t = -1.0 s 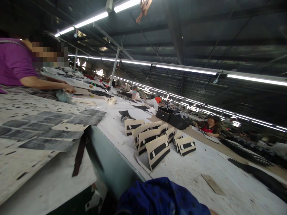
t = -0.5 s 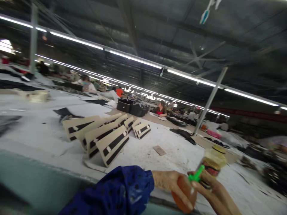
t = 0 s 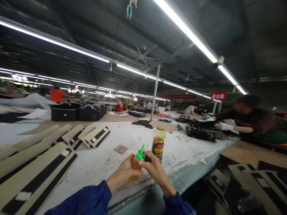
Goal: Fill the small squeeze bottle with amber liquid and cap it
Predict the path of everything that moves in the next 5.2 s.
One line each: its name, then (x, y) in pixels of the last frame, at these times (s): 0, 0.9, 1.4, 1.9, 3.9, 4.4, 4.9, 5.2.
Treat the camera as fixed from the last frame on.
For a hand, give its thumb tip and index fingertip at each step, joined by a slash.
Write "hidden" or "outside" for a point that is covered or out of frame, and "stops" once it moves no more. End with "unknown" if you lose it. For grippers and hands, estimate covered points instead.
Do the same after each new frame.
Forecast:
small amber squeeze bottle: (136, 164) (137, 187) (134, 171) (131, 161) hidden hidden (130, 162) (130, 163)
green nozzle cap: (141, 154) (145, 167) (140, 155) (138, 149) hidden hidden (131, 150) (132, 151)
large labelled plastic bottle: (158, 143) (158, 143) (158, 143) (158, 143) (188, 138) (186, 140) (184, 142) (184, 142)
left hand: (142, 173)/(140, 160) (143, 202)/(153, 189) unknown
right hand: (140, 158)/(140, 157) (148, 180)/(147, 176) (133, 161)/(143, 161) (132, 150)/(139, 150) (185, 138)/(188, 139) unknown

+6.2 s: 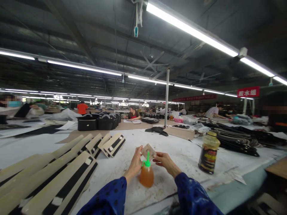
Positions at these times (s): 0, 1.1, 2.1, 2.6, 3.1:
small cardboard square: (148, 152) (217, 133) (216, 125) (212, 132) (211, 136)
left hand: (146, 158)/(144, 147) (141, 159)/(140, 155) stops
right hand: (153, 154)/(152, 155) (225, 138)/(225, 137) (221, 124)/(225, 125) (215, 134)/(213, 132) (208, 137)/(208, 132)

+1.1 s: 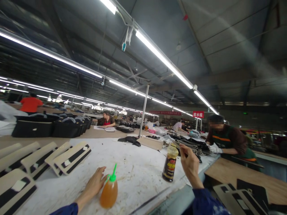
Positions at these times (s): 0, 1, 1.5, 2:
small cardboard square: (176, 144) (177, 138) (174, 143) (173, 146)
right hand: (180, 148)/(181, 147) (180, 137)/(183, 137) (175, 145)/(175, 143) (171, 147)/(172, 143)

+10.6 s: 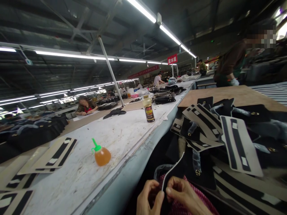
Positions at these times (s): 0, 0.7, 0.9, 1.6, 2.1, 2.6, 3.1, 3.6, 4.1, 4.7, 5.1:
black and beige bag panel with handle: (165, 179) (166, 180) (168, 179) (165, 178) (170, 178) (173, 179) (174, 179) (170, 179) (173, 178) (174, 180) (171, 181)
left hand: (162, 189)/(162, 188) (167, 180)/(168, 190) (168, 181)/(170, 190) (164, 177)/(162, 183) (168, 182)/(170, 187) (172, 184)/(174, 189) (174, 185)/(174, 192) (171, 179)/(168, 187) (173, 180)/(170, 185) (174, 183)/(169, 189) (167, 178)/(164, 187)
right hand: (165, 188)/(169, 193) (166, 180)/(169, 192) (167, 177)/(169, 192) (164, 175)/(166, 184) (167, 178)/(170, 186) (174, 184)/(174, 190) (177, 188)/(175, 191) (177, 189)/(175, 191) (172, 174)/(175, 181) (178, 176)/(175, 183) (180, 180)/(176, 182)

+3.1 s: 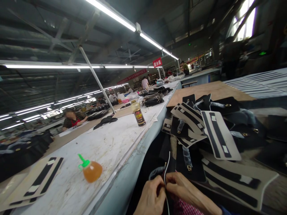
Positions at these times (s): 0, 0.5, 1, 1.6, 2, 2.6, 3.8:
black and beige bag panel with handle: (165, 180) (162, 180) (164, 180) (165, 181) (162, 183) (162, 181) (147, 181)
left hand: (165, 186)/(166, 193) (162, 180)/(160, 190) (164, 181)/(163, 187) (164, 185)/(162, 192) (158, 181)/(156, 190) (157, 189)/(162, 198) (144, 203)/(145, 183)
right hand: (168, 189)/(167, 191) (168, 189)/(167, 191) (162, 176)/(166, 182) (168, 176)/(167, 183) (171, 179)/(167, 182) (170, 179)/(165, 175) (151, 161)/(153, 168)

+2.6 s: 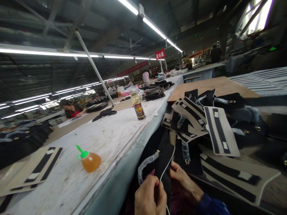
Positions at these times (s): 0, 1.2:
black and beige bag panel with handle: (161, 174) (146, 174)
left hand: (156, 182)/(160, 191) (142, 194)/(144, 175)
right hand: (169, 172)/(164, 169) (151, 154)/(152, 161)

